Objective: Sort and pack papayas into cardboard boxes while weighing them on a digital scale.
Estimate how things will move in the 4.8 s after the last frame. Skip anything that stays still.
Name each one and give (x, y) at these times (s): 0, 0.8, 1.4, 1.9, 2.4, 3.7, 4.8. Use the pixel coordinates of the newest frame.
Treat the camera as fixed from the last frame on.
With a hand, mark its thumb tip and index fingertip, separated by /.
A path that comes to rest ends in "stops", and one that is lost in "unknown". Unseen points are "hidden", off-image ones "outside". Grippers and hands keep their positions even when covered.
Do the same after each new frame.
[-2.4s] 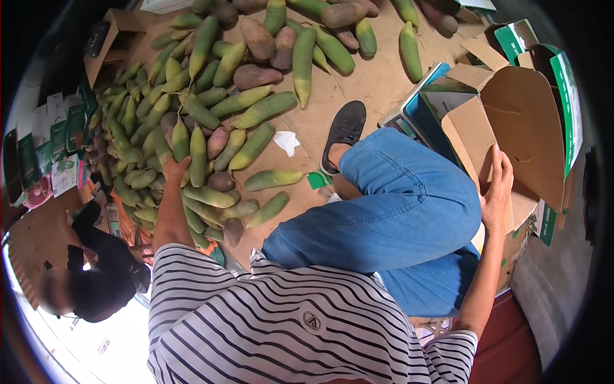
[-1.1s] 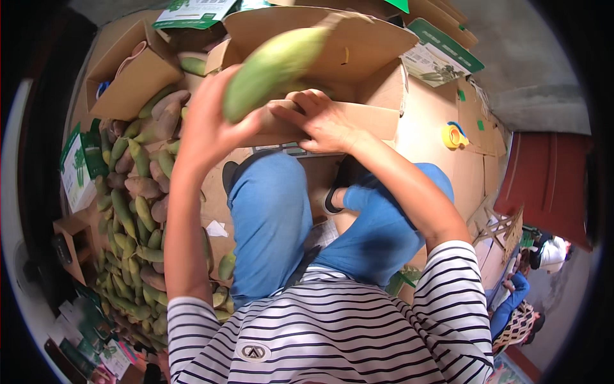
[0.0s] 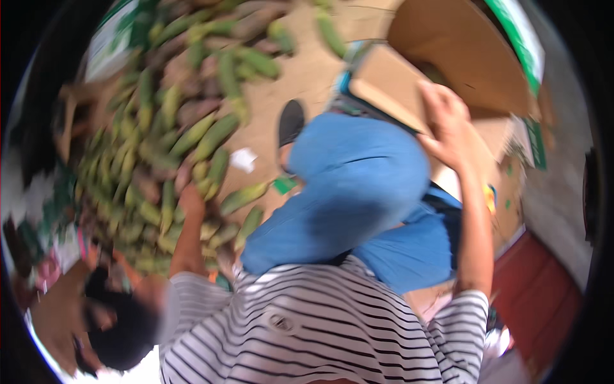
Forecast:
long green vegetable: (190, 202) (471, 56) hidden hidden hidden hidden hidden
long green vegetable: (218, 170) (219, 169) (219, 169) (224, 171) (222, 7) (404, 51) (404, 51)
long green vegetable: (243, 198) (243, 198) (243, 198) (243, 198) hidden (221, 129) hidden
left hand: (198, 192)/(196, 187) (468, 72)/(491, 34) (220, 188)/(209, 181) (233, 187)/(221, 175) (343, 44)/(333, 4) (238, 136)/(223, 123) (230, 199)/(222, 194)
right hand: (429, 137)/(428, 87) (412, 129)/(414, 86) (431, 132)/(428, 83) (421, 133)/(420, 80) (409, 126)/(415, 82) (418, 127)/(420, 79) (436, 125)/(437, 72)

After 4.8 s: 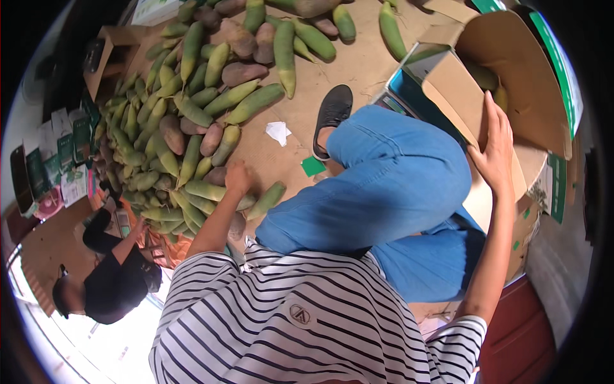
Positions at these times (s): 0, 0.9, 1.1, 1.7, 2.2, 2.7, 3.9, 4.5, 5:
green and white cardboard box: (494, 101) (494, 101) (494, 101) (494, 101) (504, 117) (512, 139) (504, 240) (396, 312) (415, 304)
brown oval vegetable: (212, 139) (256, 147) (257, 142) (532, 75) hidden hidden hidden hidden hidden
left hand: (251, 170)/(244, 164) (250, 164)/(243, 145) (250, 151)/(239, 137) (507, 78)/(520, 47) (559, 191)/(576, 167) (509, 125)/(530, 113) (498, 258)/(500, 260) (510, 244)/(518, 248) (456, 160)/(464, 147)
right hand: (476, 144)/(489, 93) (478, 150)/(494, 101) (455, 134)/(472, 85) (453, 131)/(475, 89) (508, 130)/(517, 114) (545, 153)/(554, 145) (503, 273)/(497, 277) (400, 339)/(394, 341) (510, 229)/(506, 232)

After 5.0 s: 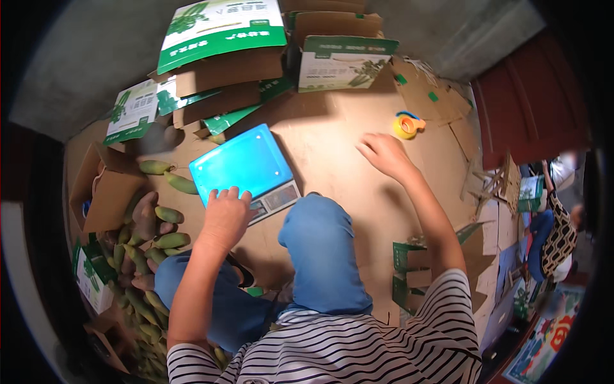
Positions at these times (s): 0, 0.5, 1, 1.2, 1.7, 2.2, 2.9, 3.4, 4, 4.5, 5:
green and white cardboard box: (225, 48) (226, 41) (241, 82) (197, 129) (198, 166) (212, 166) stops
yellowish green vegetable: hidden hidden hidden hidden hidden hidden (226, 328) (229, 318) (147, 187) hidden hidden
left hand: (252, 214)/(244, 202) (265, 220)/(255, 208) (264, 210)/(258, 201) (255, 208)/(253, 198) (253, 220)/(245, 201) (290, 272)/(280, 248) (231, 328)/(225, 327) (233, 322)/(223, 318) (160, 196)/(139, 183) (189, 298)/(183, 292) (266, 317)/(260, 312)
right hand: (359, 145)/(365, 148) (258, 31)/(257, 32) (266, 7)/(263, 4) (218, 139)/(213, 139) (244, 171)/(235, 169) (252, 202)/(218, 187) (256, 187)/(211, 179) (249, 197)/(213, 187) (228, 200)/(204, 187) (232, 202)/(204, 186) (249, 198)/(208, 179)

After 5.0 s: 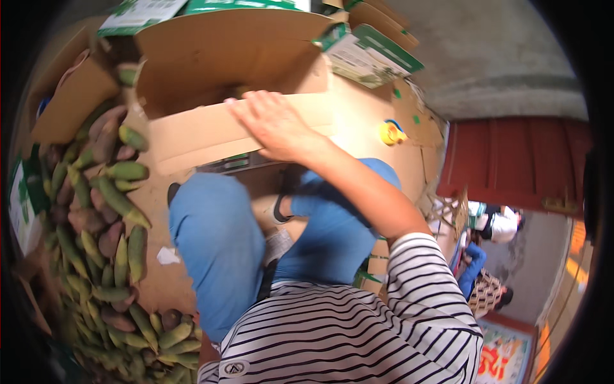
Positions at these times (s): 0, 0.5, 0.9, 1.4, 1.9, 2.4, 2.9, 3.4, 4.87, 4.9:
long green vegetable: hidden (213, 295) (146, 221) (147, 207) stops
long green vegetable: hidden hidden (152, 275) (146, 255) stops
pale green vegetable: (176, 335) (176, 335) (176, 335) (179, 337) (105, 245) hidden hidden hidden hidden hidden
brown oval vegetable: (171, 319) (171, 319) (171, 319) (171, 319) (171, 319) (171, 319) (173, 316) (130, 251) hidden hidden
left hand: (208, 283)/(201, 277) (224, 308)/(208, 302) (167, 240)/(145, 240) (192, 337)/(180, 328) (138, 233)/(106, 229) (160, 218)/(143, 214) (176, 316)/(168, 307) (145, 256)/(116, 253) (157, 277)/(145, 280) (153, 269)/(139, 272)
right hand: (262, 140)/(233, 99) (276, 132)/(238, 94) (278, 125)/(238, 89) (267, 124)/(240, 84) (277, 129)/(238, 91) (278, 129)/(239, 90) (273, 122)/(241, 87) (279, 132)/(240, 95) (260, 132)/(248, 80) (262, 132)/(250, 80)

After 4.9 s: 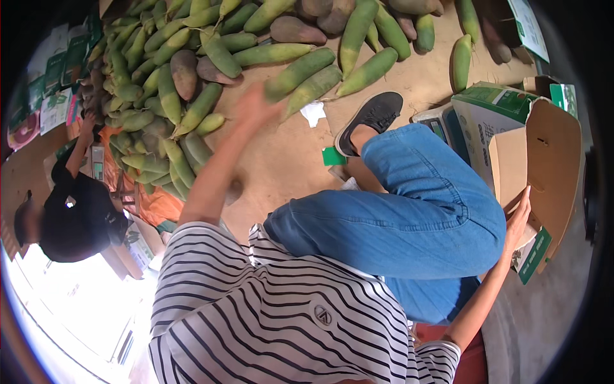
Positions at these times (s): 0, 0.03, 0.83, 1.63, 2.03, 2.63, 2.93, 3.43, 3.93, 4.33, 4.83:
long green vegetable: (313, 88) (313, 88) (313, 88) (313, 88) (313, 88) (313, 88) (313, 88) (313, 88) (313, 88) (316, 84) (478, 99)
long green vegetable: (199, 149) (199, 149) (232, 125) (331, 96) (331, 96) (313, 83) (390, 66) (557, 225) hidden hidden hidden
brown oval vegetable: (233, 190) (233, 190) (233, 190) (267, 143) (563, 157) (527, 181) (514, 188) stops
left hand: (283, 102)/(267, 86) (294, 96)/(277, 78) (242, 124)/(228, 121) (275, 154)/(261, 129) (557, 202)/(575, 128) (299, 90)/(285, 68) (380, 87)/(369, 57) (528, 195)/(549, 183) (321, 76)/(311, 62) (311, 104)/(291, 89) (442, 112)/(450, 73)
right hand: (495, 204)/(530, 187) (495, 205)/(530, 188) (501, 206)/(532, 191) (496, 216)/(530, 190) (491, 214)/(523, 186) (487, 212)/(520, 184) (485, 211)/(520, 185) (479, 210)/(510, 184) (487, 217)/(518, 186) (487, 218)/(519, 190) (482, 215)/(518, 189)

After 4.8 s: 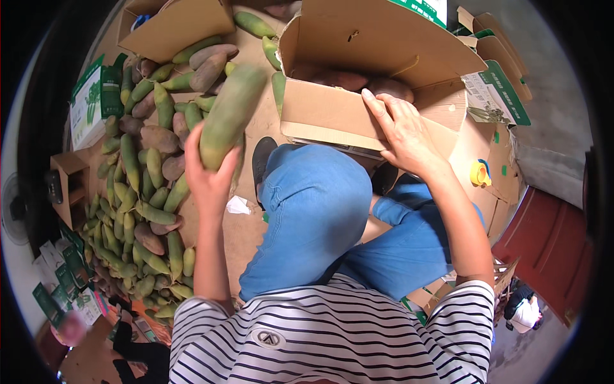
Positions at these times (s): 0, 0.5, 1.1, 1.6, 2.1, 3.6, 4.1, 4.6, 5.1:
green and white cardboard box: (374, 82) (374, 82) (374, 82) (374, 82) (374, 82) (374, 82) (376, 92) (377, 98) (369, 71)
long green vegetable: (230, 149) (230, 149) (230, 149) (232, 146) (234, 144) (425, 89) hidden hidden hidden
long green vegetable: (231, 115) (306, 66) (306, 66) (306, 66) (306, 66) hidden hidden hidden hidden
long green vegetable: (198, 187) (198, 187) (216, 184) (367, 56) (369, 70) hidden hidden hidden hidden
left hand: (234, 149)/(208, 127) (228, 165)/(211, 158) (231, 192)/(230, 193) (312, 100)/(294, 41) (240, 172)/(225, 163) (377, 68)/(383, 15) (420, 107)/(426, 78) (391, 102)/(402, 80) (388, 92)/(390, 79)
right hand: (384, 145)/(366, 91) (390, 144)/(366, 91) (387, 145)/(366, 91) (384, 145)/(365, 96) (388, 147)/(365, 95) (371, 141)/(363, 101) (444, 89)/(447, 75) (446, 85)/(451, 72) (456, 48)/(458, 32)

